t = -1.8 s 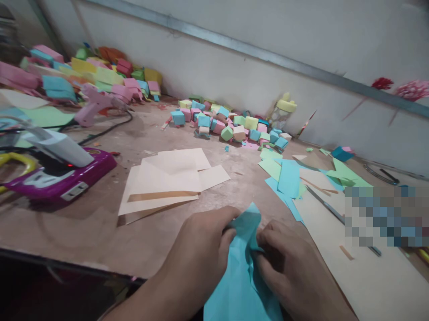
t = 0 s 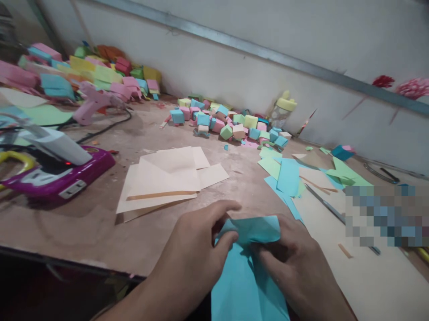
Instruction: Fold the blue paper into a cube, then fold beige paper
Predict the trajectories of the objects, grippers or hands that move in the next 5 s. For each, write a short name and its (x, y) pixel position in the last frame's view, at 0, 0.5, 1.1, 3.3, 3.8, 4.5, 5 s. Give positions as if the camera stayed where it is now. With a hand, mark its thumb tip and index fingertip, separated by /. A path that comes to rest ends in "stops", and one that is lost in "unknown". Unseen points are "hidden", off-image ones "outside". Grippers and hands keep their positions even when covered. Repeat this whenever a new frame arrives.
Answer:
blue paper sheet: (247, 269) (249, 268) (261, 267) (249, 268) (261, 272) (251, 275) (252, 276)
left hand: (231, 235)/(242, 213) (235, 247)/(244, 245) (240, 236)/(258, 238) (239, 233)/(245, 247) (238, 248)/(254, 257) (234, 269)/(249, 279) unknown
right hand: (260, 244)/(255, 250) (259, 235)/(260, 246) (259, 236)/(263, 249) (258, 236)/(264, 254) (255, 243)/(252, 253) (250, 243)/(252, 254) (251, 244)/(252, 258)

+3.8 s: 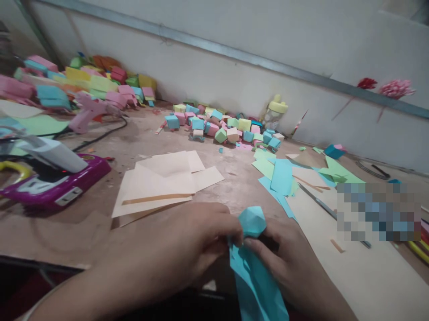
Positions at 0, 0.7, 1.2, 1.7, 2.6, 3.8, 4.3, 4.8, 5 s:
blue paper sheet: (252, 267) (242, 271) (244, 273) (240, 271) (250, 260) (241, 268) (247, 272) (242, 269) (241, 271)
left hand: (230, 245)/(244, 253) (225, 265)/(238, 273) unknown
right hand: (247, 241)/(244, 250) (243, 242)/(244, 251) (243, 242)/(244, 255) (241, 238)/(244, 252) (253, 229)/(254, 245) (245, 242)/(240, 244) (245, 251)/(247, 255) (242, 250)/(253, 260) (238, 251)/(244, 260)

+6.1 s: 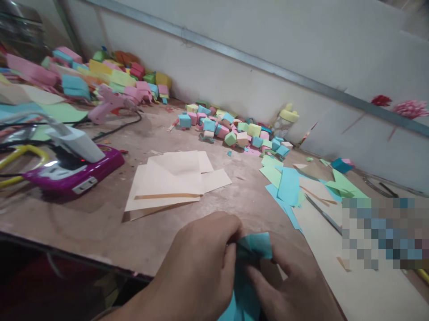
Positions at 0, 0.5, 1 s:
blue paper sheet: (245, 282) (245, 283) (263, 276)
left hand: (233, 247)/(239, 258) (229, 247)/(232, 258) (246, 258)/(257, 238)
right hand: (254, 259)/(245, 261) (257, 254)/(251, 254) (271, 275)/(276, 265)

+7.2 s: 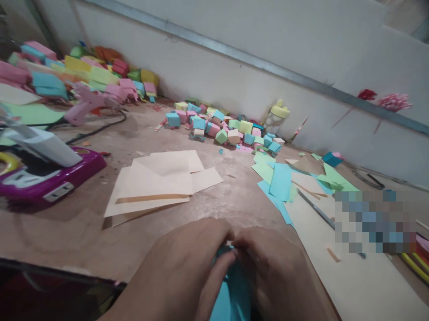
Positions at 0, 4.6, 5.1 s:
blue paper sheet: (233, 290) (244, 264) (252, 274)
left hand: (224, 250)/(227, 256) (236, 277)/(263, 248) unknown

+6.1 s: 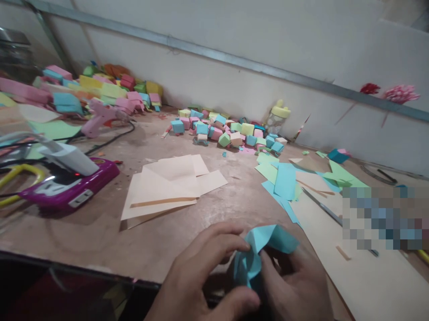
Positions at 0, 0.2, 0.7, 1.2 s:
blue paper sheet: (255, 252) (252, 251) (251, 258) (245, 263)
left hand: (251, 289)/(253, 256) (244, 263)/(246, 250) (236, 263)/(250, 257) (230, 261)/(235, 269)
right hand: (254, 244)/(251, 249) (255, 250)/(255, 265) (255, 247)/(253, 260) (246, 267)/(240, 254)

